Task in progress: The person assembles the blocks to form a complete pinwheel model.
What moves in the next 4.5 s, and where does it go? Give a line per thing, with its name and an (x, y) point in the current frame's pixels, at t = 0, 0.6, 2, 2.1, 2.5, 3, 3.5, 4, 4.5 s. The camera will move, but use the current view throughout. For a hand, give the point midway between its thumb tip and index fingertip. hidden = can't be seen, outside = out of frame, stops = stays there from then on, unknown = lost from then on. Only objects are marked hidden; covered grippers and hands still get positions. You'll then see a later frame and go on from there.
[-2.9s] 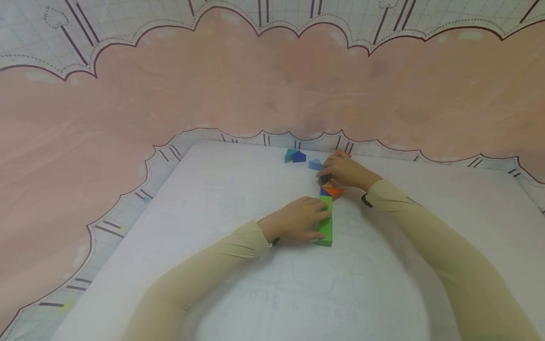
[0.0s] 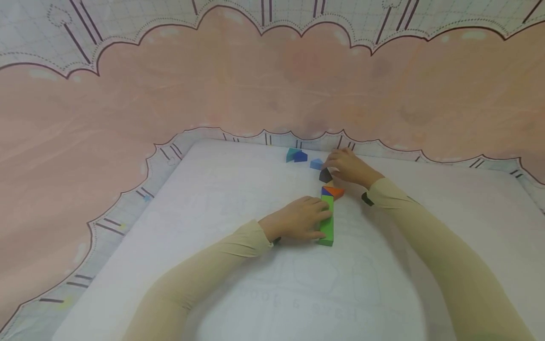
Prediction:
right hand: (321, 173) (327, 184) (329, 185) (329, 185) (330, 183) (324, 184) (323, 183) (323, 183) (324, 176)

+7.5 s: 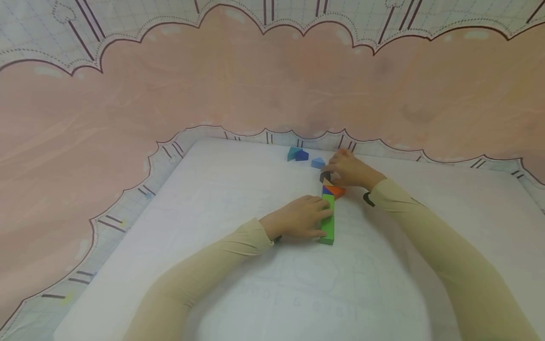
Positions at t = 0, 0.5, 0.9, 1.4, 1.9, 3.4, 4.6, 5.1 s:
left hand: (324, 225) (323, 225) (323, 225) (323, 225) (323, 225) (324, 224) (319, 217) (309, 198)
right hand: (322, 177) (325, 179) (326, 181) (324, 180) (325, 182) (339, 196) (322, 228) (322, 228)

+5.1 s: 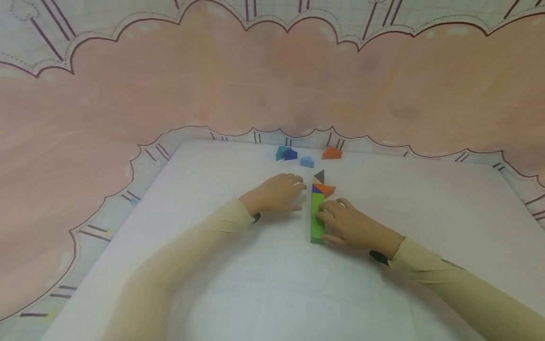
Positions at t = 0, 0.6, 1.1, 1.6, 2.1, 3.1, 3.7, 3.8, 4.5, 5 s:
light blue triangular block: (307, 162) (307, 162) (310, 163) (307, 171) (306, 182) stops
left hand: (298, 197) (292, 162) (302, 157) (301, 167) (300, 178) (301, 181) (301, 181) (300, 179) (276, 150) (276, 151)

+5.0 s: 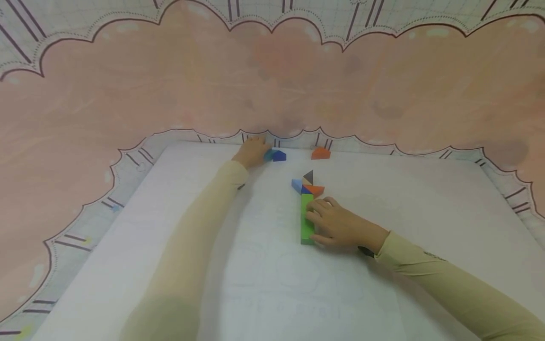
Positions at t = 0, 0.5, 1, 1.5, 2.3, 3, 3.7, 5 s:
teal triangular block: (268, 154) (265, 167) (275, 187) (284, 192) (290, 189) (293, 187) stops
left hand: (264, 153) (256, 165) (267, 185) (277, 190) (282, 186) stops

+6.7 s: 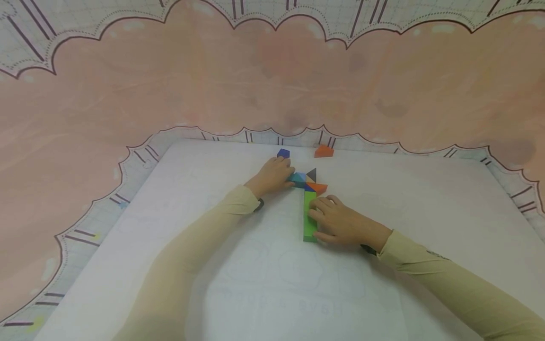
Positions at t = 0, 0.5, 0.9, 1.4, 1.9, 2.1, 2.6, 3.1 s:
dark blue triangular block: (284, 152) (284, 152) (284, 152) (284, 152) (284, 154) (285, 155) (278, 166) (270, 180)
left hand: (287, 180) (282, 180) (280, 182) (277, 160) (278, 151) (279, 152) (271, 165) (263, 179)

